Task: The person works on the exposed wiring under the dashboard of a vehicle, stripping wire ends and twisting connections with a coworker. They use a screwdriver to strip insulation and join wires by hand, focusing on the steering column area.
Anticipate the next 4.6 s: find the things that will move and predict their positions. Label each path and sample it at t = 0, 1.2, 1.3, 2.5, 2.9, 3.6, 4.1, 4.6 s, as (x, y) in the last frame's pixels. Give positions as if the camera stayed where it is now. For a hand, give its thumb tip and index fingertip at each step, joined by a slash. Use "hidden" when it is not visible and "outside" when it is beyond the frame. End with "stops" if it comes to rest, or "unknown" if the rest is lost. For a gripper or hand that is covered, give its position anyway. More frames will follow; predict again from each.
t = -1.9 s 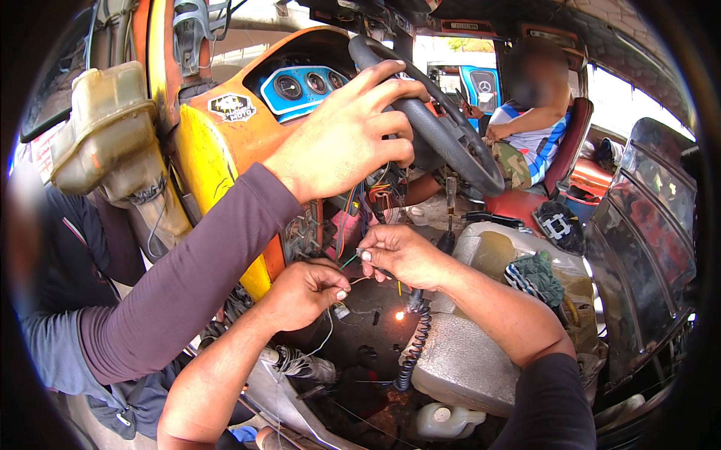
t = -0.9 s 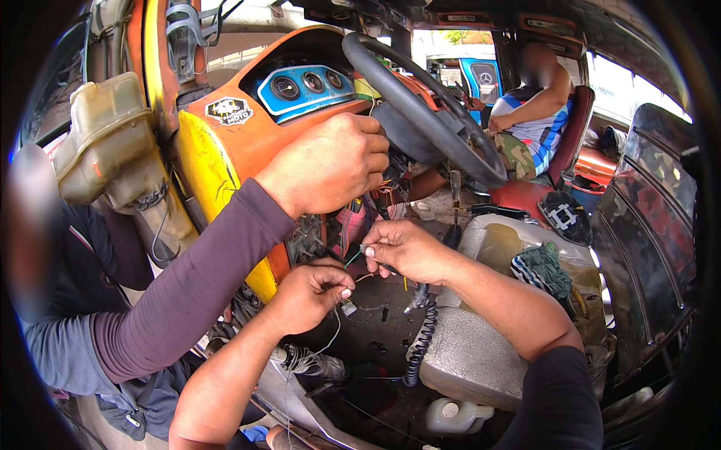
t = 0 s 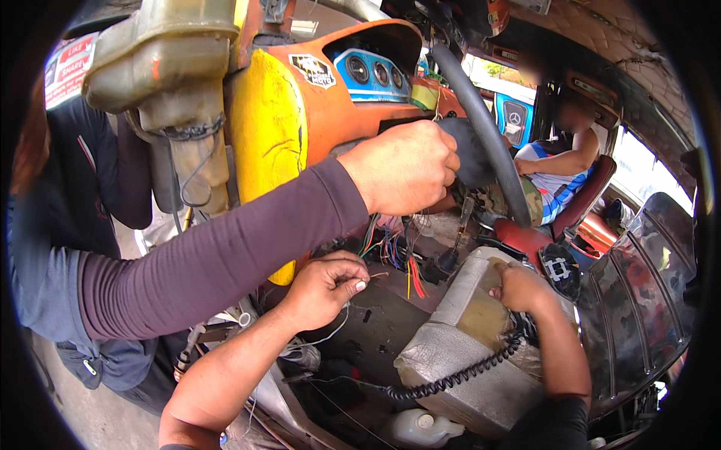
test light probe with black coiled cord: (520, 321) (501, 348) stops
green and brown wire pair: (366, 242) (366, 242) (366, 242) (436, 242) (434, 238) (431, 198) (395, 192) hidden
orange and blue wire pair: (372, 274) (375, 283) (375, 283) (375, 258) (377, 268) (371, 270) stops
left hand: (403, 257)/(408, 252) (363, 298)/(364, 296) (363, 299)/(364, 296) (368, 314)/(368, 307) (370, 323)/(371, 316) (367, 322)/(367, 316) (368, 322)/(369, 316) (363, 322)/(364, 319)
right hand: (491, 285)/(493, 271) (388, 280)/(386, 277) (390, 279)/(387, 276) (482, 212)/(473, 205) (459, 235)/(451, 225) (461, 188)/(455, 180) (396, 149)/(392, 149) (323, 106)/(324, 107)

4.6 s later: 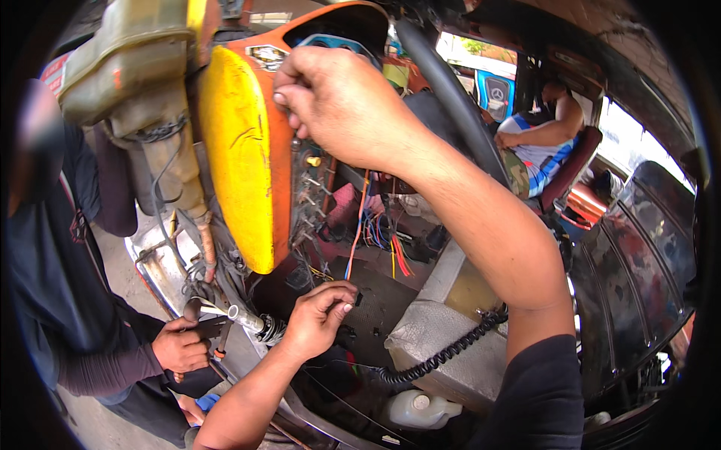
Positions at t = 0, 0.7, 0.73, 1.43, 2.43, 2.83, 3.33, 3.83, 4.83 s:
green and brown wire pair: hidden hidden hidden hidden (353, 214) (353, 214) (353, 214) (361, 208) (330, 227)
orange and blue wire pair: (353, 253) (346, 255) (346, 254) (351, 250) (357, 257) (381, 261) (381, 261) (374, 259) (373, 270)
left hand: (349, 305)/(349, 302) (337, 306)/(338, 303) (337, 306)/(338, 303) (345, 304)/(345, 302) (356, 308)/(356, 305) (391, 311)/(392, 305) (389, 310)/(390, 304) (382, 310)/(384, 304) (380, 312)/(382, 307)
right hand: (284, 92)/(285, 93) (279, 104)/(279, 99) (281, 105)/(281, 99) (386, 200)/(388, 194) (372, 212)/(370, 215) (383, 201)/(379, 191) (378, 208)/(377, 199) (359, 198)/(358, 196) (303, 210)/(327, 224)

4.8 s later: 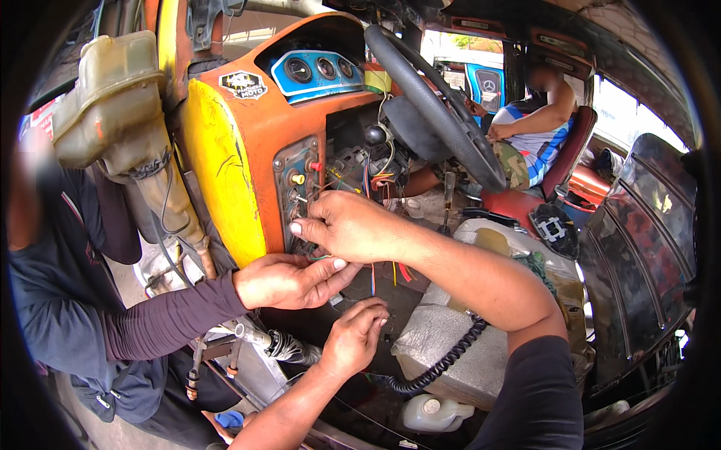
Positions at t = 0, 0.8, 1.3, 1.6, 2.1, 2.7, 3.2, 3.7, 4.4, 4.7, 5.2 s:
green and brown wire pair: (321, 242) (306, 230) stops
orange and blue wire pair: (373, 279) (377, 268) (388, 273) (406, 252) (409, 249) (418, 233) (415, 233) (410, 234) (397, 244) (401, 249) (405, 243)
white wire with plastic connector: (386, 129) (386, 129) (386, 129) (386, 129) (386, 129) (386, 129) (386, 129) (383, 153) (361, 236) (359, 234) (355, 232)
left hand: (383, 320)/(384, 314) (388, 323)/(389, 318) (376, 330)/(380, 323) (253, 359)/(251, 365) (256, 265)/(279, 267) (342, 392)/(344, 383) (372, 253)/(360, 230) (401, 195)/(371, 157) (363, 324)/(374, 298) (357, 306)/(364, 288) (349, 308)/(336, 279)
right hand: (294, 228)/(320, 238) (379, 245)/(398, 247) (385, 245)/(382, 251) (396, 238)/(391, 246) (399, 243)/(397, 248) (417, 234)/(415, 243) (418, 238)/(416, 246) (413, 241)/(412, 250) (394, 245)/(391, 252) (397, 243)/(392, 248) (402, 243)/(399, 249)

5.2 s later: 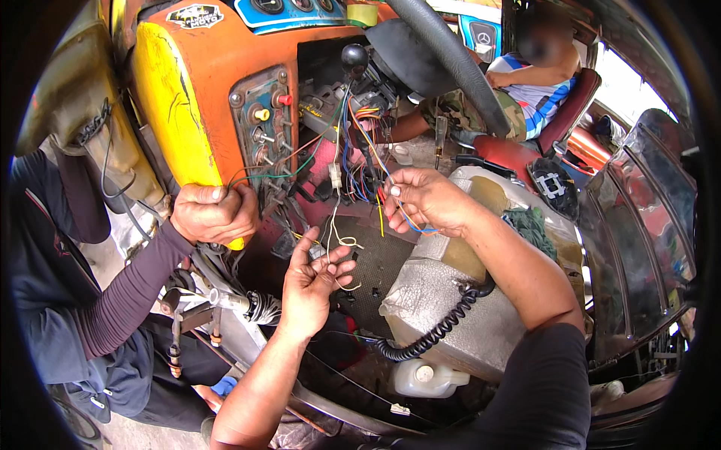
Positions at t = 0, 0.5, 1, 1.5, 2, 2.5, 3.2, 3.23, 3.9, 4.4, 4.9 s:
test light probe with black coiled cord: (482, 289) (482, 289) (482, 289) (482, 289) (482, 289) (482, 289) (482, 289) (482, 289) (421, 232) (358, 178) (370, 162)
orange and blue wire pair: (393, 189) (395, 187) (404, 168) (402, 171) (399, 173) (398, 170) (414, 154) (414, 153) (417, 153) (395, 180) (389, 187)
white wire with plastic connector: (335, 177) (336, 179) (350, 172) (350, 172) (350, 172) (341, 173) (331, 171) (339, 172) (357, 179) hidden hidden
left hand: (331, 264)/(316, 231) (334, 283)/(328, 273) (331, 294)/(346, 280) (329, 267)/(337, 247) (366, 253)/(371, 238) (358, 287)/(357, 267) (391, 280)/(387, 272) (411, 276)/(408, 268) (442, 265)/(430, 257) (359, 185)/(362, 168) (363, 165)/(365, 152)
right hand: (390, 189)/(386, 196) (393, 187)/(388, 195) (409, 175)/(404, 183) (404, 177)/(398, 186) (404, 180)/(396, 186) (403, 178)/(394, 187) (423, 162)/(410, 166) (424, 162)/(409, 165) (420, 162)/(411, 165) (401, 180)/(383, 186) (389, 183)/(375, 189)

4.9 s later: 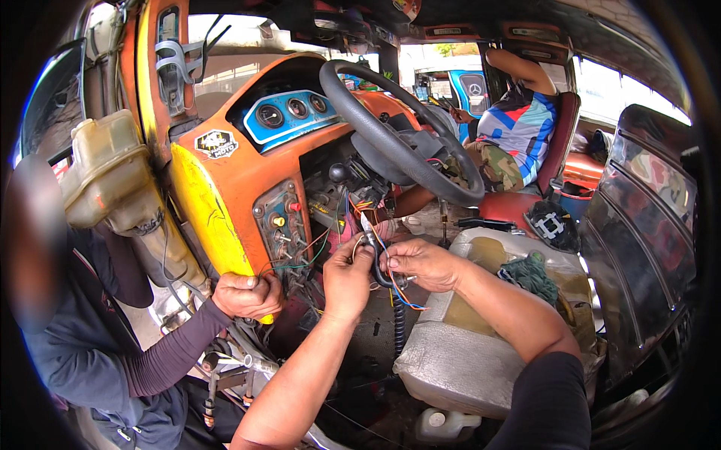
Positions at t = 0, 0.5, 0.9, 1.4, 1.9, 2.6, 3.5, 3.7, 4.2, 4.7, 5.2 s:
test light probe with black coiled cord: (373, 245) (374, 244) (370, 268) (338, 286) (355, 275) (350, 236) (340, 256) (337, 262) (311, 299) (345, 257) (347, 252)
orange and blue wire pair: (390, 264) (395, 262) (399, 250) stops
left hand: (367, 248)/(369, 236) (350, 220)/(363, 228) (360, 225)/(358, 227) (340, 199)/(338, 193) (343, 180)/(340, 173) (322, 169)/(316, 168) (337, 192)/(324, 186) (329, 203)/(316, 194) (328, 192)/(324, 192) (323, 204)/(312, 202) (321, 200)/(306, 198)
right hand: (389, 261)/(379, 268) (395, 262)/(383, 268) (404, 244)/(381, 243) (397, 252)/(379, 245) (397, 250)/(377, 246) (396, 245)/(376, 240) (396, 247)/(377, 242) stops

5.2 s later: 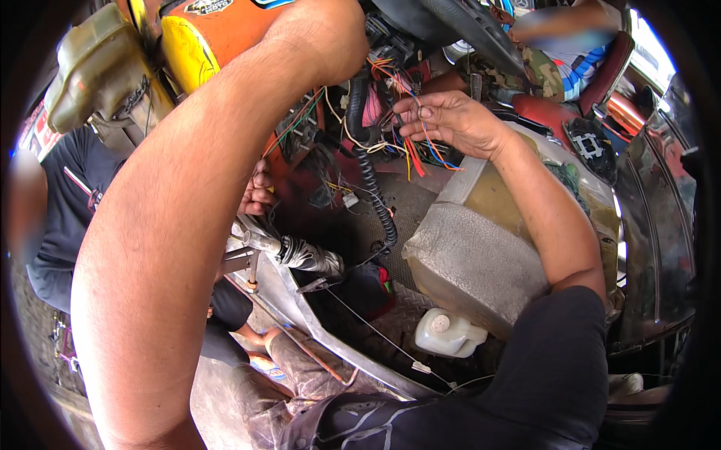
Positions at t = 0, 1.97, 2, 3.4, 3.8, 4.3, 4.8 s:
test light probe with black coiled cord: (357, 103) (353, 124) (354, 124) (348, 127) stops
left hand: (330, 51)/(313, 52) (338, 62)/(341, 51) (339, 62)/(342, 50) (335, 58)/(332, 51) stops

